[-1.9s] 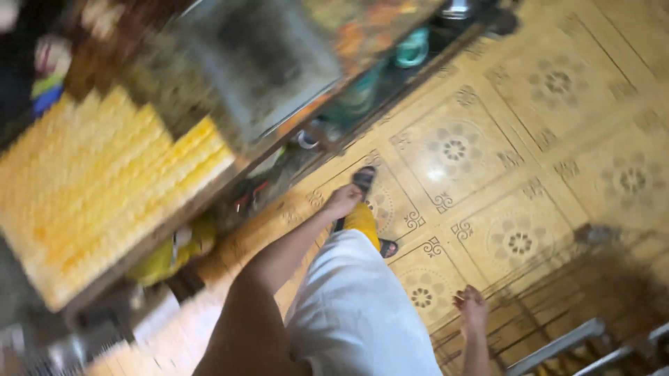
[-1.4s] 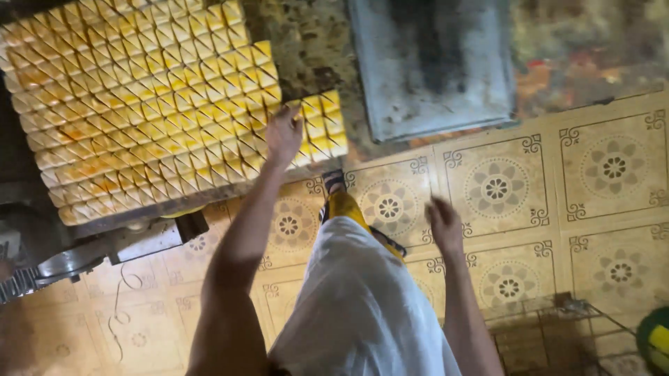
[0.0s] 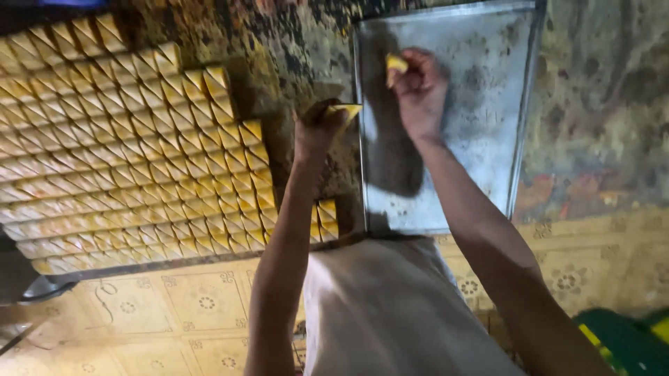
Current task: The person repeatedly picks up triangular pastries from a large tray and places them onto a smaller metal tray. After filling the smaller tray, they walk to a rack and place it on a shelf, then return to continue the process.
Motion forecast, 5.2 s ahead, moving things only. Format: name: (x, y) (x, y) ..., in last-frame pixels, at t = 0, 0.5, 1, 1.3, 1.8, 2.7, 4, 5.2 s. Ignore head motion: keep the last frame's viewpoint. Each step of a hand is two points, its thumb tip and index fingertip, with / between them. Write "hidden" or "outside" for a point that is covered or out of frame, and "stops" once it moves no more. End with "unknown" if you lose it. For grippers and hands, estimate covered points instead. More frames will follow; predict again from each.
triangular pastry: (396, 64) (368, 38) stops
triangular pastry: hidden (386, 70) (395, 41) stops
triangular pastry: hidden hidden (419, 47) (420, 29) (420, 29) (420, 29) hidden hidden
triangular pastry: hidden hidden hidden hidden (467, 17) (457, 37) hidden hidden
left hand: (345, 113)/(338, 101) (373, 82)/(367, 64) (396, 81)/(383, 57) (405, 76)/(404, 50) (433, 71)/(430, 44) (408, 116)/(409, 99) (342, 178)/(334, 151) (390, 112)/(379, 97)
right hand: (407, 67)/(399, 59) (382, 72)/(385, 59) (420, 44)/(424, 34) (430, 46)/(436, 26) (457, 44)/(470, 20) unknown

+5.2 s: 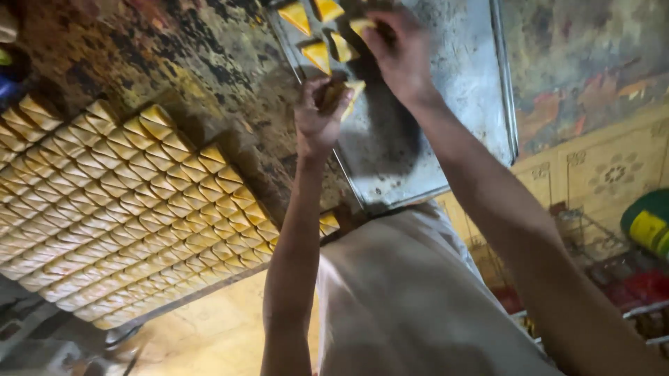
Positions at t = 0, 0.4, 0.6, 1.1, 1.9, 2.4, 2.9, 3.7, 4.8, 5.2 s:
triangular pastry: (363, 26) (353, 39) stops
triangular pastry: hidden (380, 63) (378, 23) (380, 36) stops
triangular pastry: hidden hidden hidden hidden hidden hidden hidden hidden (407, 79) (390, 75)
left hand: (348, 93)/(331, 80) (369, 85)/(352, 63) (373, 83)/(360, 61) (399, 69)/(381, 44) (290, 210)/(290, 202) (302, 250)/(294, 244) (324, 232)/(311, 219) (340, 133)/(327, 117) (381, 116)/(368, 97) (407, 112)/(393, 86)
right hand: (364, 33)/(369, 20) (391, 59)/(382, 52) (390, 23)/(393, 3) unknown

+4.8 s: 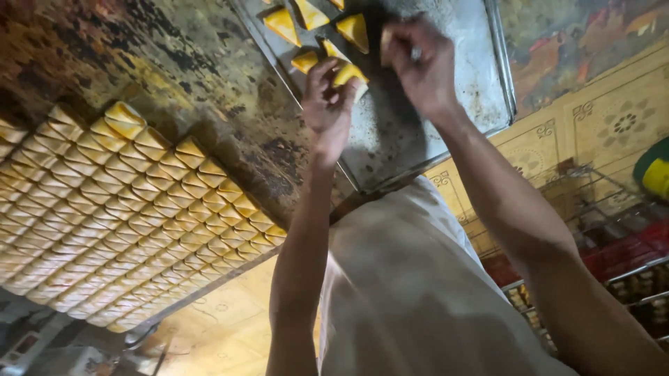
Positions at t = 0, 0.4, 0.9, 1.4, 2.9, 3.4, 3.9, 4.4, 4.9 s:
triangular pastry: (388, 40) (358, 42) stops
triangular pastry: hidden (379, 70) (377, 19) stops
left hand: (357, 83)/(339, 64) (385, 75)/(366, 47) (403, 45)/(380, 14) (292, 127)/(284, 110) outside (29, 181)/outside (245, 225)/(234, 206) (274, 201)/(257, 188) (303, 195)/(285, 186)
right hand: (391, 49)/(378, 45) (388, 58)/(383, 43) (420, 32)/(416, 29) outside unknown

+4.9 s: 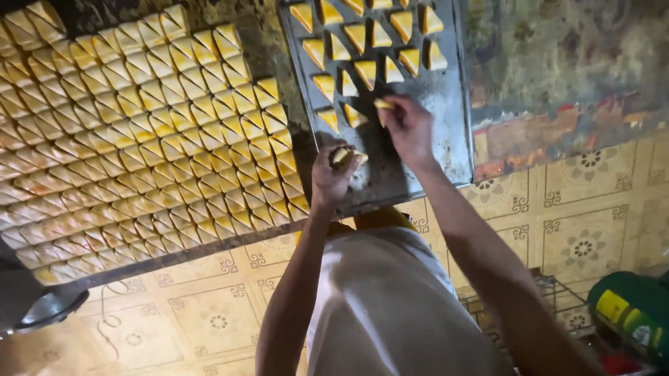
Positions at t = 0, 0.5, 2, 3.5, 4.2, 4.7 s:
triangular pastry: hidden (400, 122) (397, 107) stops
left hand: (362, 158)/(346, 146) (368, 141)/(359, 131) (175, 89)/(179, 79) (76, 27)/(76, 10) (198, 102)/(197, 81) (319, 192)/(309, 176)
right hand: (377, 114)/(381, 102) (400, 119)/(400, 113) (305, 100)/(303, 91) (116, 43)/(107, 31) (220, 99)/(221, 84) (336, 152)/(337, 142)

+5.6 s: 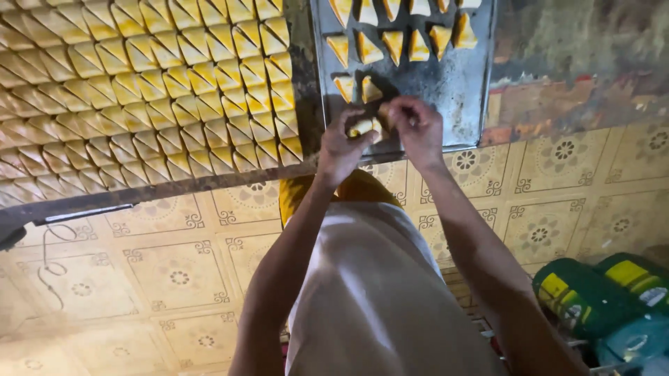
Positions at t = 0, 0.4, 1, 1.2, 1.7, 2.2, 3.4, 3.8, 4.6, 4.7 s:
triangular pastry: hidden hidden (416, 109) (442, 77) (432, 73) stops
triangular pastry: hidden hidden hidden (405, 124) (430, 101) (458, 74) stops
triangular pastry: hidden hidden hidden hidden hidden hidden (314, 122) (336, 119) stops
left hand: (376, 130)/(365, 109) (383, 120)/(384, 104) (413, 124)/(408, 100) (417, 123)/(408, 97) (443, 105)/(430, 76) outside (285, 134)/(281, 116) (329, 159)/(324, 139) (362, 163)/(353, 142) (364, 160)/(355, 142)
right hand: (393, 106)/(392, 103) (399, 109)/(398, 88) (417, 113)/(423, 95) (440, 79)/(448, 69) (469, 72)/(472, 57) (347, 37)/(343, 28) (309, 121)/(312, 105) (342, 132)/(345, 111) (380, 132)/(385, 120) (383, 121)/(389, 106)

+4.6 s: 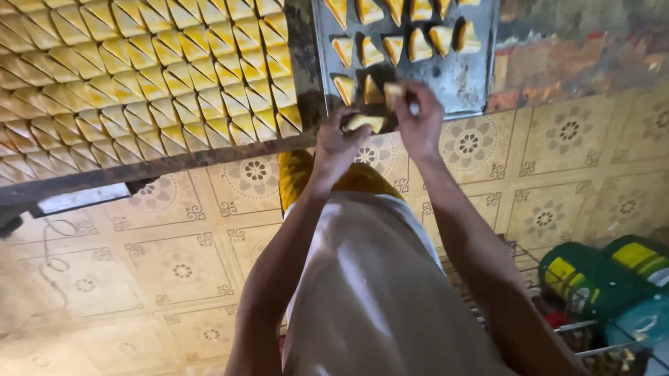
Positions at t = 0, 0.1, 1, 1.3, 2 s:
metal baking tray: (406, 16) (406, 16) (406, 16) (406, 16) outside
triangular pastry: hidden hidden (419, 113) (468, 76) (442, 78)
left hand: (371, 131)/(360, 111) (373, 128)/(362, 110) (417, 125)/(409, 95) (409, 108)/(399, 83) (372, 105)/(369, 81)
right hand: (389, 98)/(393, 85) (391, 86)/(398, 69) (427, 110)/(431, 97) (478, 72)/(478, 67) (467, 84)/(478, 59)

